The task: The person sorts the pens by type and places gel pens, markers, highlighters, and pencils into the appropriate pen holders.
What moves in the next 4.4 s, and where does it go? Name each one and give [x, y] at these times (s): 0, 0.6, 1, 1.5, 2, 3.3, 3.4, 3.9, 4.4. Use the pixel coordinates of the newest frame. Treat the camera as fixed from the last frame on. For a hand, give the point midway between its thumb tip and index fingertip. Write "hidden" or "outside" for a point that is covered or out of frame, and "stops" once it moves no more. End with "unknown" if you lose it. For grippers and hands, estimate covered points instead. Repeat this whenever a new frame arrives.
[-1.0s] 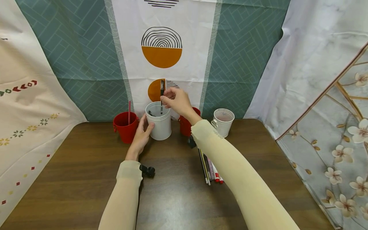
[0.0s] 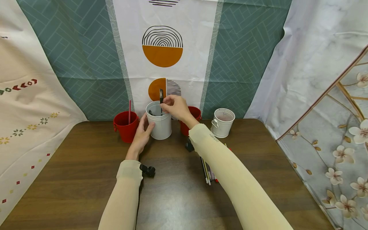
black gel pen: [162, 104] [154, 113] stops
black pencil: [204, 168] [204, 168] [204, 168] [204, 168] [204, 168] [199, 165] [198, 165] [194, 163] [190, 153]
right hand: [160, 104] [164, 103] [178, 108] [197, 134] [199, 146] [195, 162] [194, 162] [191, 160] [186, 150]

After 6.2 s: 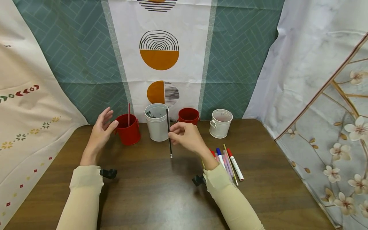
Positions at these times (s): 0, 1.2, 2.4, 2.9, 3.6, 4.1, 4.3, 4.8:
black pencil: [169, 133] [167, 135] [140, 104] [131, 103] [127, 111] [129, 114] [131, 117] [125, 116]
left hand: [111, 114] [114, 125] [114, 125] unknown
right hand: [167, 134] [165, 135] [138, 105] [128, 103] [125, 110] [126, 116] [128, 114] [142, 103]

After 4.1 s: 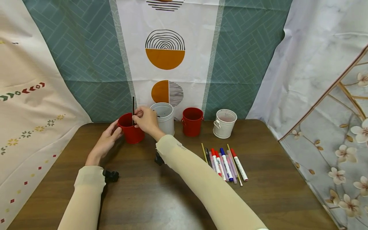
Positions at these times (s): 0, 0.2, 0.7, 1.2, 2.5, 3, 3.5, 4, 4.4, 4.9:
yellow pencil: [204, 153] [204, 153] [204, 153] [204, 153] [207, 163] [205, 164] [198, 166] [192, 164] [181, 153] [163, 134]
right hand: [131, 115] [133, 113] [148, 102] [178, 109] [203, 158] [202, 161] [195, 164] [188, 163] [180, 153] [161, 135]

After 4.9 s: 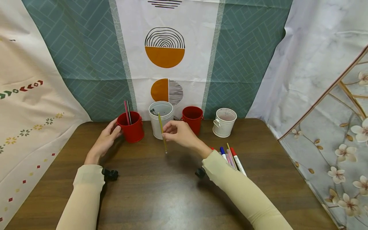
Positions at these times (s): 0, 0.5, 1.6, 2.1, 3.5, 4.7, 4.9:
yellow pencil: [162, 132] [147, 110] [131, 101] [132, 105] [131, 111] stops
right hand: [161, 134] [145, 112] [130, 101] [130, 106] [160, 97] [203, 142] [204, 145]

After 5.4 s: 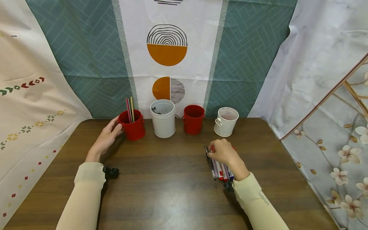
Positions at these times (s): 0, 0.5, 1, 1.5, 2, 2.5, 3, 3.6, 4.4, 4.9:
black gel pen: [210, 163] [210, 163] [207, 165] [202, 157] [201, 140] [195, 131] [194, 127] [194, 126] [192, 126] [190, 125]
left hand: [119, 120] [119, 120] [119, 120] [115, 116] [117, 109] [132, 109] [148, 112] [152, 112] stops
right hand: [208, 153] [207, 159] [203, 162] [197, 155] [197, 139] [192, 130] [192, 126] [191, 126] stops

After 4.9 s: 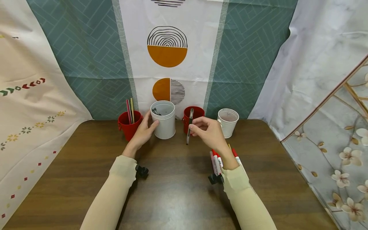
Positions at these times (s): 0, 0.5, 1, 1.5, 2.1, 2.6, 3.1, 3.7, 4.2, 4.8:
black gel pen: [190, 126] [186, 105] [176, 92] [169, 99] [166, 104] [170, 110] stops
right hand: [188, 126] [184, 106] [175, 92] [167, 98] [165, 103] [170, 102] [201, 111] [216, 130] [212, 148] [212, 157]

